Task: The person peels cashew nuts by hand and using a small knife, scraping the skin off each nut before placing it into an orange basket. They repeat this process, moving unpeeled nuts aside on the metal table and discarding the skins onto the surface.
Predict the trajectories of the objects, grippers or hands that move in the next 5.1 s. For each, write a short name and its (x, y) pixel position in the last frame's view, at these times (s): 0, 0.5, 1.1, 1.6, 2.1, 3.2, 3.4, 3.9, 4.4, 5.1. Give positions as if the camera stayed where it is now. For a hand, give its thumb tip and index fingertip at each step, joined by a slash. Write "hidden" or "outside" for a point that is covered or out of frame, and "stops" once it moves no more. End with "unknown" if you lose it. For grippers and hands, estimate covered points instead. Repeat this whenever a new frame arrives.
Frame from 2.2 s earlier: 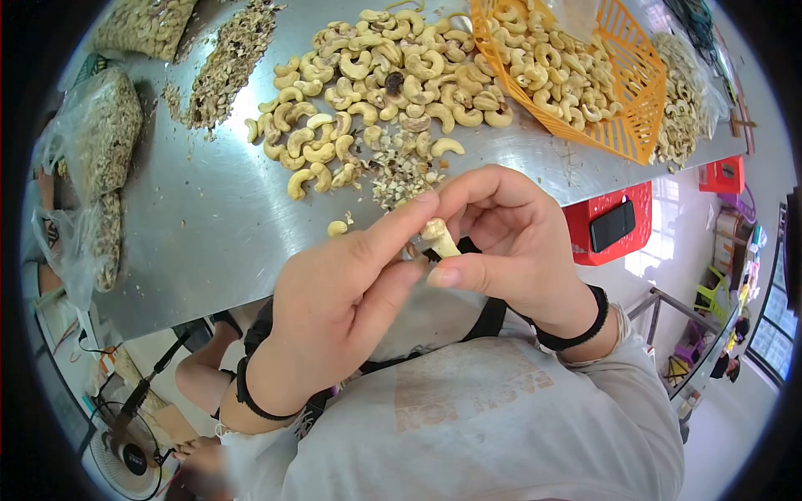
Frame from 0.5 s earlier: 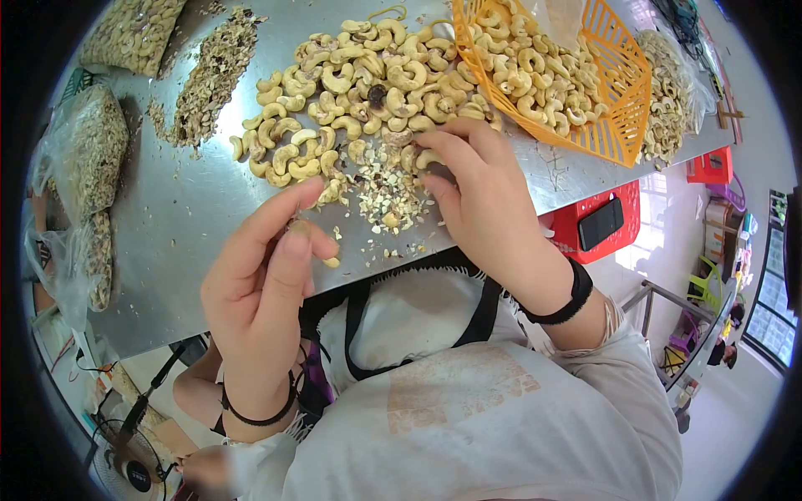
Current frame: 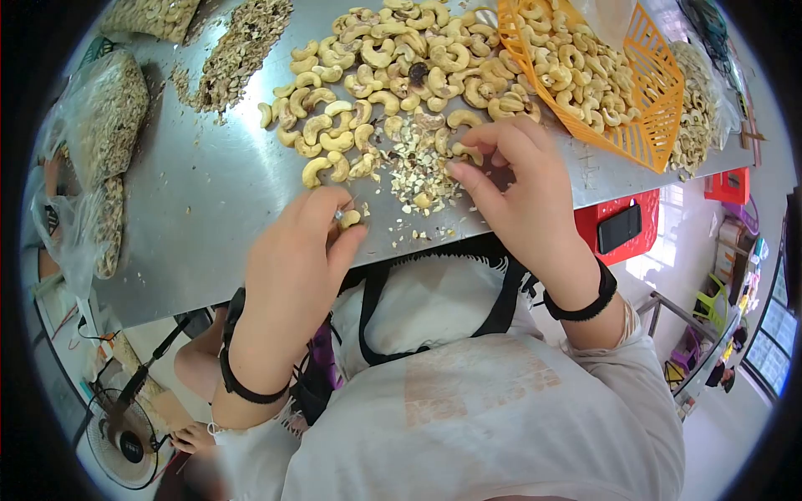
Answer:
small knife with wooden handle: (336, 223) (348, 217) (375, 231) (402, 262) (410, 246) (400, 259) (398, 254) (392, 239) (406, 243) (402, 222)
cashew nut with brown blemish: (350, 219) (398, 219) (425, 215) (434, 234) (435, 233) (432, 248) (435, 243) (437, 209) (439, 214) (433, 181)
left hand: (356, 228)/(343, 203) (387, 233)/(367, 190) (383, 248)/(388, 185) (407, 275)/(398, 181) (403, 256)/(430, 188) (382, 275)/(414, 217) (386, 259)/(424, 217) (390, 255)/(399, 180) (408, 259)/(416, 178) (399, 232)/(404, 158)
right hand: (467, 172)/(477, 145) (409, 267)/(396, 202) (435, 261)/(421, 195) (436, 279)/(436, 206) (426, 280)/(435, 203) (421, 287)/(429, 216) (420, 278)/(430, 213) (432, 257)/(434, 184) (437, 265)/(434, 177) (456, 201)/(421, 141)

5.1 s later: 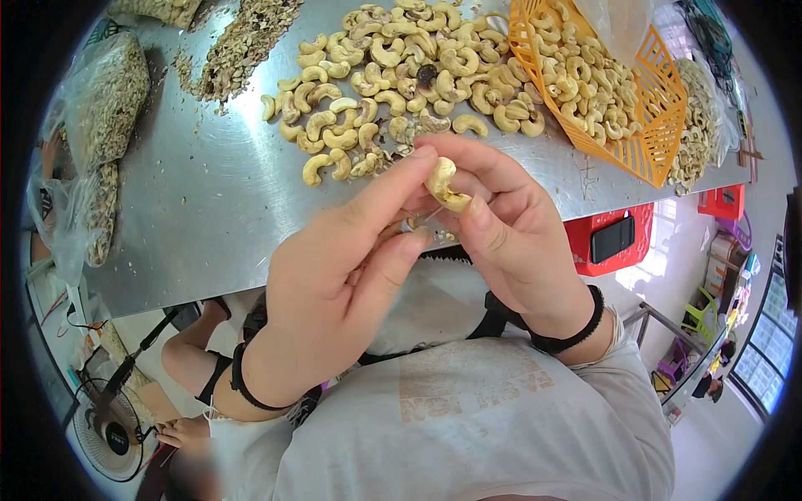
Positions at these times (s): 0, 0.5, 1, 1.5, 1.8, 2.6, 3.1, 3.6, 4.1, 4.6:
small knife with wooden handle: (409, 225) (410, 223) (411, 220) (414, 220) (416, 220) (369, 222) (376, 223) (356, 210) (343, 212) (348, 209)
cashew nut with brown blemish: (442, 185) (450, 190) (445, 198) (453, 208) (444, 206) (595, 127) (667, 112) hidden hidden hidden
left hand: (404, 235)/(414, 161) (405, 233)/(441, 175) (407, 234)/(426, 164) (403, 237)/(438, 181) (406, 247)/(425, 179) (371, 235)/(386, 177) (378, 233)/(393, 177) (361, 219)/(370, 167) (355, 216)/(365, 165) (362, 214)/(372, 163)
right hand: (466, 208)/(431, 144) (464, 204)/(427, 155) (454, 234)/(441, 159) (444, 249)/(447, 166) (448, 250)/(443, 167) (617, 131)/(580, 102) (674, 116)/(661, 99) (664, 158)/(678, 131) (455, 175)/(465, 131) (459, 160)/(466, 135)

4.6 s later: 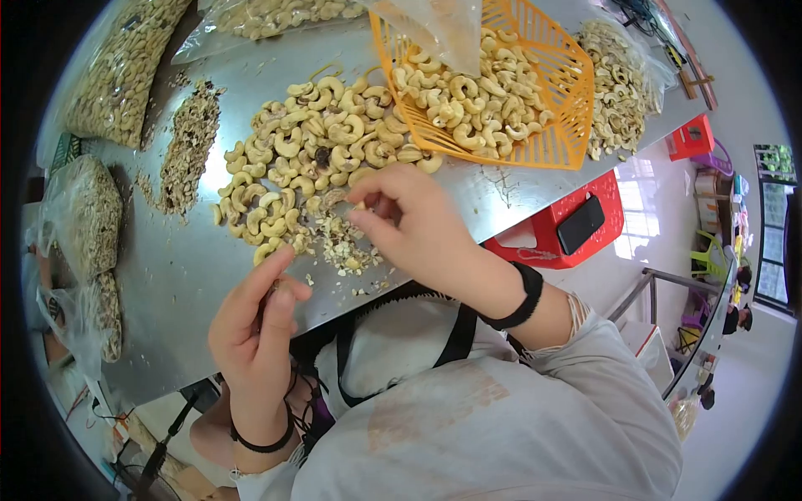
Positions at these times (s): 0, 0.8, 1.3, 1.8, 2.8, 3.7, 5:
small knife with wooden handle: (272, 291) (274, 290) (262, 278) (273, 203) (268, 201) (257, 190) (345, 270)
small broken cashew piece: (358, 207) (650, 84) hidden hidden hidden hidden hidden
plump cashew nut: hidden hidden hidden hidden (290, 196) (287, 194) (353, 242)
left hand: (282, 292)/(281, 253) (288, 297)/(286, 257) (270, 286)/(269, 247) (281, 211)/(274, 189) (287, 204)/(276, 190) (284, 204)/(269, 193) (343, 289)/(334, 227)
right hand: (359, 222)/(359, 199) (663, 90)/(660, 73) (618, 90)/(622, 80) (458, 181)/(462, 152) (376, 247)/(371, 228) (368, 251)/(364, 229) (368, 220)/(352, 229)

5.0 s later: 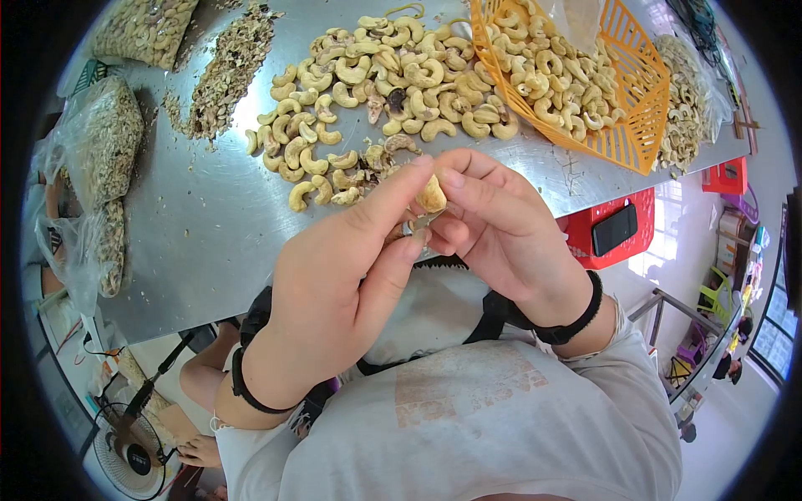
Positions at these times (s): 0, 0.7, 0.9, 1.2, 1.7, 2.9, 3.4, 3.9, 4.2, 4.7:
small knife with wooden handle: (417, 225) (408, 217) (379, 207) (364, 214) (394, 221) (402, 227) (389, 227) (374, 217) (362, 219) (344, 216)
plump cashew nut: (431, 194) (429, 189) (431, 181) (414, 199) (426, 198) (430, 213) (427, 210) (420, 208) (417, 216) (424, 209)
left hand: (407, 247)/(416, 171) (392, 230)/(412, 174) (387, 224)/(396, 173) (398, 221)/(399, 185) (386, 230)/(392, 157) (395, 243)/(413, 173) (385, 236)/(401, 169) (370, 223)/(396, 174) (379, 223)/(394, 180) (389, 229)/(392, 197)
right hand: (458, 172)/(433, 178) (458, 179)/(446, 180) (458, 180)/(450, 175) (439, 206)/(437, 187) (450, 214)/(430, 190) (460, 229)/(434, 200) (447, 226)/(442, 198) (436, 229)/(443, 212) (441, 230)/(443, 207) (442, 225)/(456, 195)

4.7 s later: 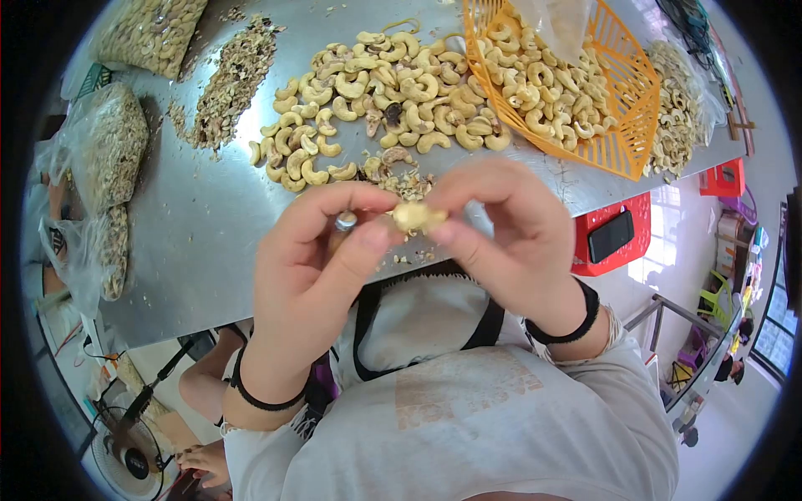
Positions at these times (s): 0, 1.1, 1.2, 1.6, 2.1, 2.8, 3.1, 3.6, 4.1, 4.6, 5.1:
small knife with wooden handle: (343, 223) (391, 110) (381, 109) (193, 110) (160, 135) (290, 107) (277, 105) (356, 216) (365, 215) (378, 219) (381, 229)
dark spoiled cashew piece: (392, 114) (403, 112) (395, 109) (211, 100) (183, 133) (188, 120) stops
rough cashew nut: hidden hidden hidden hidden hidden (309, 101) (298, 100) (400, 204) (409, 206) (412, 212) (427, 223)
left hand: (385, 236)/(388, 206) (391, 125)/(390, 100) (388, 125)/(384, 101) (219, 112)/(211, 109) (173, 127)/(172, 129) (304, 118)/(298, 98) (299, 113)/(288, 100) (382, 223)/(390, 186) (367, 227)/(386, 171) (385, 225)/(399, 170) (378, 243)/(380, 203)
right hand: (435, 231)/(446, 203) (445, 219)/(448, 198) (442, 218)/(447, 201) (430, 217)/(431, 200) (427, 214)/(427, 201) (430, 216)/(430, 203) (424, 221)/(427, 209) (414, 217)/(389, 192) (427, 230)/(424, 187) (431, 230)/(432, 195) (447, 219)/(422, 186)

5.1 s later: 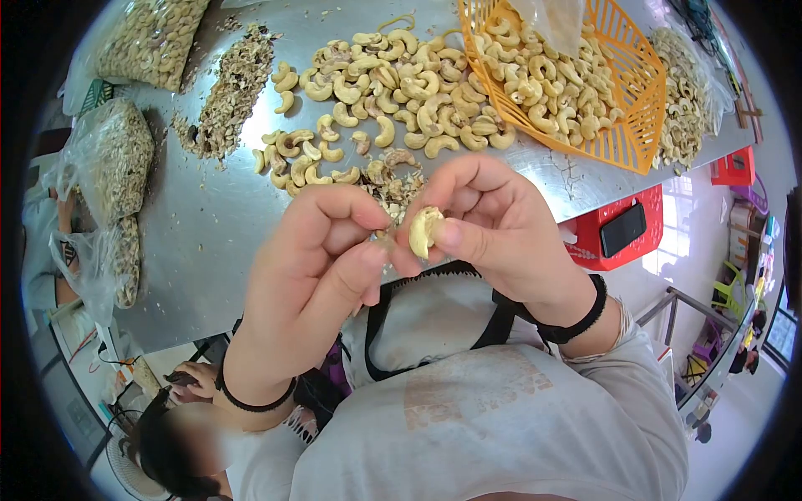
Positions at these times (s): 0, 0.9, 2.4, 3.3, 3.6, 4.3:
small knife with wooden handle: (378, 238) (405, 255) (352, 163) (370, 197) (380, 216) (402, 231)
rough cashew nut: (425, 230) (430, 256) hidden hidden hidden hidden
speckled cashew nut: hidden hidden hidden (424, 194) (424, 211) (430, 217)
left hand: (376, 252)/(377, 212) (385, 264)/(418, 217) (360, 174)/(369, 143) (419, 212)/(408, 184) (412, 228)/(406, 196) (397, 248)/(421, 178)
right hand: (444, 226)/(419, 193) (446, 239)/(428, 212) (567, 120)/(574, 89) (440, 227)/(433, 187) (438, 239)/(431, 206) (449, 240)/(442, 208)

